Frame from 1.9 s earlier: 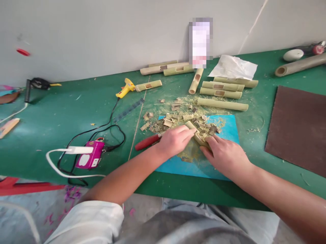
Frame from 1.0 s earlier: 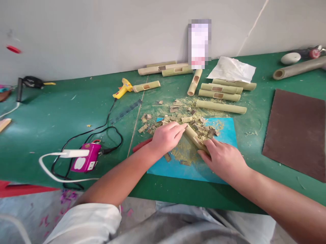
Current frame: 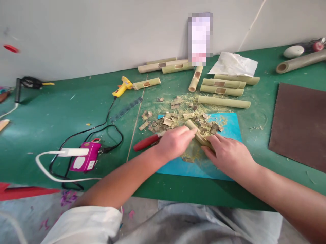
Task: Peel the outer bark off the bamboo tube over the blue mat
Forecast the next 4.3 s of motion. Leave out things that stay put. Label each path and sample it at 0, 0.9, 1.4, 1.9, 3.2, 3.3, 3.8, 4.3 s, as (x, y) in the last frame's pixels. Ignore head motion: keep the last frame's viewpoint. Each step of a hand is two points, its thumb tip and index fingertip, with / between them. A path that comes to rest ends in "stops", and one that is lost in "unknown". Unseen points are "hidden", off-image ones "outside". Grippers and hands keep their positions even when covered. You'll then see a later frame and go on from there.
left hand: (190, 132)/(194, 127) (183, 126)/(187, 122) (187, 131)/(190, 126) stops
right hand: (206, 146)/(210, 144) (204, 145)/(201, 135) (205, 146)/(203, 140) stops

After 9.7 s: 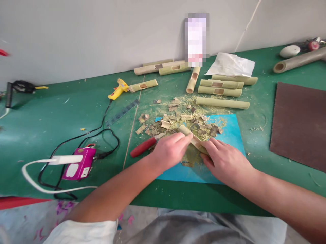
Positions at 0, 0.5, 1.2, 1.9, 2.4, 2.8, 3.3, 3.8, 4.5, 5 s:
left hand: (185, 136)/(188, 131) (185, 136)/(188, 131) (187, 142)/(193, 135) (189, 142)/(193, 135) (189, 142)/(194, 134) (189, 140)/(193, 134) (180, 131)/(185, 125) (183, 134)/(187, 129) (186, 134)/(187, 130) (177, 131)/(178, 130)
right hand: (205, 152)/(202, 148) (205, 152)/(202, 148) (206, 151)/(203, 147) (207, 152)/(203, 154) (204, 152)/(203, 153) (203, 153)/(203, 155) (203, 148)/(202, 143) (202, 151)/(200, 142) (204, 150)/(200, 142) (202, 149)/(201, 139)

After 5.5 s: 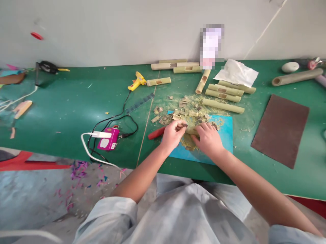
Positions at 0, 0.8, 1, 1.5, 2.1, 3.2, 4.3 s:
small thin scraping blade: (182, 126) (181, 129) (180, 127) (178, 128) (181, 132) (181, 130) (177, 132)
left hand: (186, 128)/(187, 123) (186, 130)/(184, 127) (186, 128)/(184, 125) (184, 128)/(182, 128) (187, 133)/(184, 133) (187, 131)/(182, 133) (182, 133)/(178, 133)

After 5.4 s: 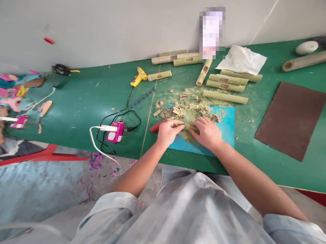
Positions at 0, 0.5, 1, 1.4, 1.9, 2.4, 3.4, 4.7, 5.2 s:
left hand: (185, 126)/(183, 124) (185, 125)/(183, 125) (183, 124)/(182, 125) (186, 125)/(185, 124) (187, 128)/(183, 127) (187, 131)/(185, 131) (189, 130)/(185, 132) (189, 126)/(180, 132) (184, 121)/(187, 120)

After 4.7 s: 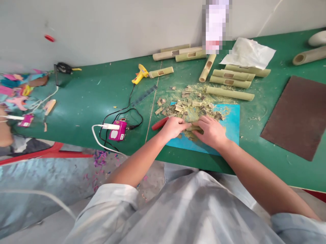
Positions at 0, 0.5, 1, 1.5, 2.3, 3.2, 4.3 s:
left hand: (191, 124)/(182, 130) (186, 119)/(189, 117) (187, 120)/(190, 116) (186, 119)/(185, 118) (189, 124)/(190, 122) (190, 127)/(188, 126) (189, 125)/(186, 126)

